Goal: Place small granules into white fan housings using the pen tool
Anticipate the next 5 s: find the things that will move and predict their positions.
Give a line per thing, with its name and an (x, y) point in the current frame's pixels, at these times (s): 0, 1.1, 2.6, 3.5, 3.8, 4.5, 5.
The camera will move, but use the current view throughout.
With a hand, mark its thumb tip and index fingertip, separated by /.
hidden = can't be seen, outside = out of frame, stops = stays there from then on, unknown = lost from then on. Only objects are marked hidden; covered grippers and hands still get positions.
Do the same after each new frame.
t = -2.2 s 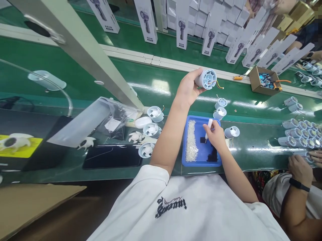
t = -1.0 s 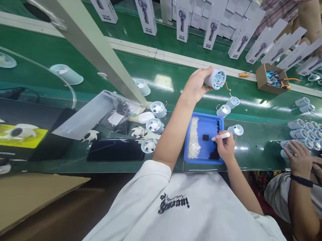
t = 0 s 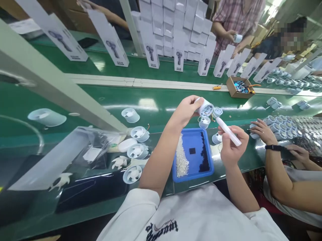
white pen tool: (228, 131) (231, 133) (211, 129) (197, 147) (197, 147) (212, 148) (210, 148)
white cylindrical fan housing: (204, 108) (213, 109) (208, 107) (187, 116) stops
white cylindrical fan housing: (130, 115) (130, 115) (130, 115) (154, 112) (167, 103) (175, 98) (182, 100)
left hand: (205, 99)/(203, 103) (214, 103)/(211, 105) (211, 106)/(201, 104) (168, 113)/(167, 108) (171, 101)/(168, 98) (180, 87)/(178, 88) (189, 93)/(185, 91)
right hand: (224, 135)/(230, 132) (228, 135)/(232, 134) (211, 132)/(203, 132) (195, 147)/(195, 146) (195, 147)/(195, 146) (209, 146)/(210, 149) (207, 146)/(207, 148)

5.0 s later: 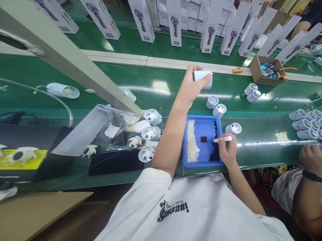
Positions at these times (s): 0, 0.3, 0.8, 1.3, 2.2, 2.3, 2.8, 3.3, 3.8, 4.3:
white pen tool: (223, 139) (222, 138) (218, 139) (213, 137) (239, 122) (241, 123) (244, 125) (231, 129) (216, 128) (210, 141)
white cylindrical fan housing: (203, 79) (204, 80) (204, 79) (207, 81) (236, 89) (239, 89) (245, 93) hidden (206, 91) (218, 100)
left hand: (207, 75)/(202, 72) (209, 76)/(204, 73) (208, 74)/(202, 72) (210, 78)/(206, 73) (230, 88)/(226, 90) (231, 88)/(227, 91) (236, 93)/(227, 96) (237, 78)/(223, 102) (210, 99)/(204, 89) (186, 93)/(178, 84)
right hand: (220, 137)/(220, 139) (218, 137)/(219, 139) (216, 137)/(216, 139) (211, 137)/(210, 137) (237, 127)/(240, 123) (238, 128)/(242, 124) (240, 129)/(243, 125) (229, 131)/(218, 129) (213, 130)/(214, 128) (207, 140)/(206, 141)

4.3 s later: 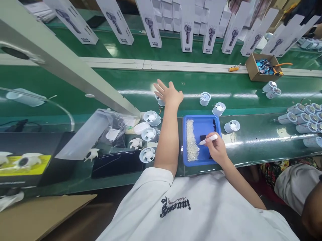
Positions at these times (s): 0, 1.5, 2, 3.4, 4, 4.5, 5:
white pen tool: (209, 139) (220, 136) (221, 138) (220, 135) (220, 135) (221, 136) (214, 135)
white cylindrical fan housing: (160, 100) (195, 78) (196, 78) (198, 78) (198, 79) (200, 79) (204, 74)
left hand: (183, 93)/(175, 85) (199, 71)/(194, 68) (198, 69)/(194, 67) (201, 68)/(195, 71) (201, 68)/(195, 71) (202, 68)/(197, 70) (197, 62)/(200, 67)
right hand: (206, 138)/(205, 139) (215, 133)/(220, 138) (216, 131)/(222, 142) (216, 128)/(222, 140) (216, 128)/(221, 138) (218, 128)/(220, 138) (207, 129)/(212, 136)

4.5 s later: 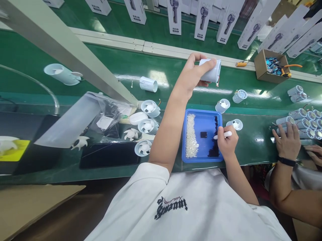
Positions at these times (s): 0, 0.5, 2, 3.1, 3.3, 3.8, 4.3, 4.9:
white pen tool: (223, 135) (217, 133) (229, 120) (220, 130) (219, 129) (225, 134) (219, 131) (250, 117)
white cylindrical fan housing: (210, 70) (214, 66) (236, 98) (217, 95) stops
white cylindrical fan housing: (148, 84) (148, 84) (148, 84) (148, 84) (183, 84) (192, 76) (211, 72) (244, 77)
left hand: (214, 59)/(208, 60) (208, 50)/(210, 57) (244, 58)/(220, 90) (198, 81)/(197, 86) (187, 88)/(186, 86) (191, 78)/(184, 72) (207, 58)/(203, 69) (229, 73)/(226, 81)
right hand: (221, 127)/(222, 137) (210, 126)/(214, 134) (228, 125)/(213, 121) (217, 127)/(218, 129) (215, 127)/(216, 129) (222, 131)/(223, 135) (214, 131)/(215, 132) (248, 123)/(250, 117)

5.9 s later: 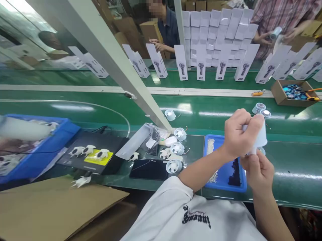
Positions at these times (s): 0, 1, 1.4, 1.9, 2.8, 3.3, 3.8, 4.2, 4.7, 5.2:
white pen tool: (253, 153) (236, 154) (232, 155) (238, 154) (240, 152) (227, 164) (232, 150) (228, 156) (227, 163) (243, 161)
white cylindrical fan housing: (257, 134) (239, 126) stops
white cylindrical fan housing: (180, 134) (183, 133) (185, 133) (204, 135) (219, 145) (244, 170) (219, 122) (222, 125) stops
white cylindrical fan housing: (177, 149) (177, 149) (177, 149) (177, 149) (177, 149) (177, 149) (177, 149) (177, 149) (181, 145) (198, 141)
left hand: (260, 112)/(243, 133) (199, 130)/(193, 125) (187, 136)/(185, 127) (197, 130)/(196, 128) (215, 133)/(213, 138) (214, 137)/(212, 146) (220, 125)/(218, 114) (205, 130)/(201, 126) (184, 145)/(179, 136) (192, 134)/(189, 136)
right hand: (250, 157)/(242, 162) (233, 152)/(233, 154) (229, 154)/(230, 154) (234, 153)/(235, 155) (238, 155)/(240, 151) (230, 166)/(217, 167) (230, 151)/(231, 150) (224, 156)/(225, 155) (222, 161)/(225, 163) (238, 158)/(240, 162)

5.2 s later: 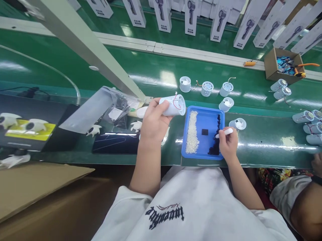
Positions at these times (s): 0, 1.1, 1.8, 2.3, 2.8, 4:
white pen tool: (224, 133) (220, 136) (215, 136) (221, 129) (222, 130) (209, 136)
white cylindrical fan housing: (173, 106) (179, 111) (180, 114) (180, 117) (190, 118) (210, 121)
left hand: (168, 100)/(164, 103) (178, 104)/(178, 109) (180, 106)/(180, 110) (183, 109)/(181, 114) (195, 112)/(190, 116) (197, 106)/(190, 121)
right hand: (220, 131)/(221, 134) (215, 134)/(217, 136) (210, 136)/(211, 136) (218, 128)/(221, 126) (219, 131)/(223, 128) (208, 138)/(208, 141)

